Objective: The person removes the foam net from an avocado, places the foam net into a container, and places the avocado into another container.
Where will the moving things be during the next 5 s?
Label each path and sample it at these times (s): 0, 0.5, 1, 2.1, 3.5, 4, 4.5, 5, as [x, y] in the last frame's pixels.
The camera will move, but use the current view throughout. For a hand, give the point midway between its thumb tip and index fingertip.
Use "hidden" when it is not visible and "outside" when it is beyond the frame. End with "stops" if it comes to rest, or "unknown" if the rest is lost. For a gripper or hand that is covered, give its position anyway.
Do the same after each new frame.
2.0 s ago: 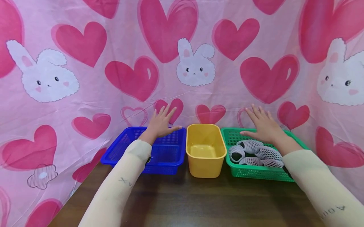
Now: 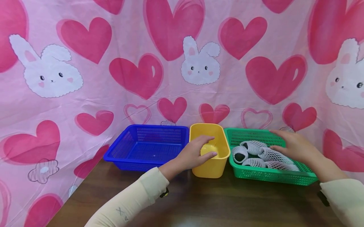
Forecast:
dark green avocado: [276, 166] [276, 166] [276, 166] [276, 166] hidden hidden [277, 161] [281, 156]
white foam net: [279, 166] [279, 166] [279, 166] [279, 166] hidden hidden [276, 160] [280, 156]
left hand: [216, 146] [225, 151] [231, 169] [239, 170] stops
right hand: [272, 142] [277, 150] [283, 160] [282, 166] unknown

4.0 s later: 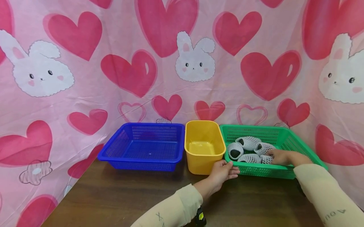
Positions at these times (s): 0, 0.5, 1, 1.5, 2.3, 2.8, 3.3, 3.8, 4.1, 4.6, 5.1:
dark green avocado: hidden [272, 157] [275, 152] [275, 150] [265, 149] [255, 152] [242, 160] [230, 171] [222, 178] [212, 186] [207, 189]
white foam net: hidden [271, 156] [274, 152] [274, 150] [265, 149] [254, 152] [242, 161] [229, 171] [222, 178] [212, 186] [206, 189]
left hand: [235, 165] [234, 165] [235, 165] [234, 166] [231, 168] [221, 168] [210, 167] [202, 172] [198, 175] [194, 181] [191, 184]

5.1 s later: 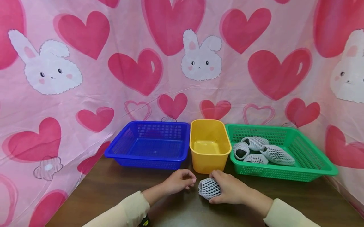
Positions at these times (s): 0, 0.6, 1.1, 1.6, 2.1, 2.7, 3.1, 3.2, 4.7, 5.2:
left hand: [196, 183] [197, 185] [198, 187] [199, 190] [203, 188] [208, 188] [210, 191] [211, 192] [208, 189] [205, 186]
right hand: [210, 192] [210, 191] [217, 189] [221, 193] [221, 194] [221, 194] [221, 194] [221, 194] [221, 194] [223, 192]

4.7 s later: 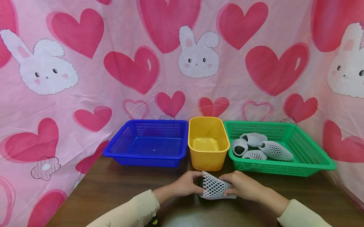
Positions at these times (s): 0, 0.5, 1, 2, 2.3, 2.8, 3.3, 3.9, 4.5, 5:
dark green avocado: [210, 187] [207, 184] [202, 181] [196, 177] [194, 176] [193, 176] stops
white foam net: [216, 187] [216, 184] [217, 183] [227, 172] [228, 164] [221, 151] [214, 136] [210, 128] [205, 132] [201, 135]
left hand: [207, 187] [204, 184] [200, 182] [194, 179] [192, 178] [191, 177] [190, 177] [189, 178] stops
right hand: [220, 191] [222, 189] [224, 187] [235, 175] [238, 168] [231, 156] [223, 142] [216, 134] [208, 137] [204, 141]

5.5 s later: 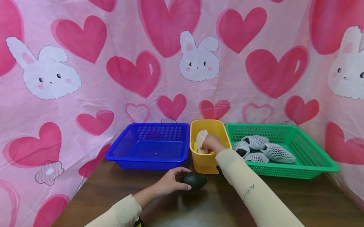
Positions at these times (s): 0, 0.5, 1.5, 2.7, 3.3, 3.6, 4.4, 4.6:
dark green avocado: [193, 181] [192, 181] [190, 180] [171, 153] [158, 142] [154, 142] [145, 141] [143, 142]
white foam net: [202, 141] [200, 143] [202, 147] [208, 148] stops
left hand: [191, 182] [190, 182] [188, 181] [168, 154] [155, 143] [151, 142] [143, 142] [141, 142]
right hand: [204, 148] [202, 151] [202, 148] [199, 137] [190, 148] [185, 161] [179, 162] [180, 161]

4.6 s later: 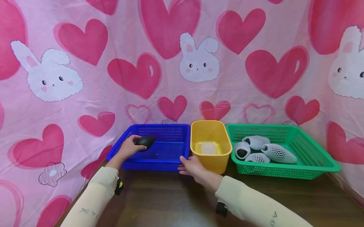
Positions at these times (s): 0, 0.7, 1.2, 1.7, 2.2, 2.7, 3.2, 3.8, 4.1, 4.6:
dark green avocado: [144, 143] [136, 148] [136, 150] stops
left hand: [142, 143] [134, 149] [133, 152] [132, 153] [133, 153] [135, 150] [136, 144] [146, 139] [156, 139] [179, 141]
right hand: [180, 162] [181, 161] [181, 162] [181, 162] [181, 161] [182, 161] [188, 162] [201, 150] [212, 144] [232, 136]

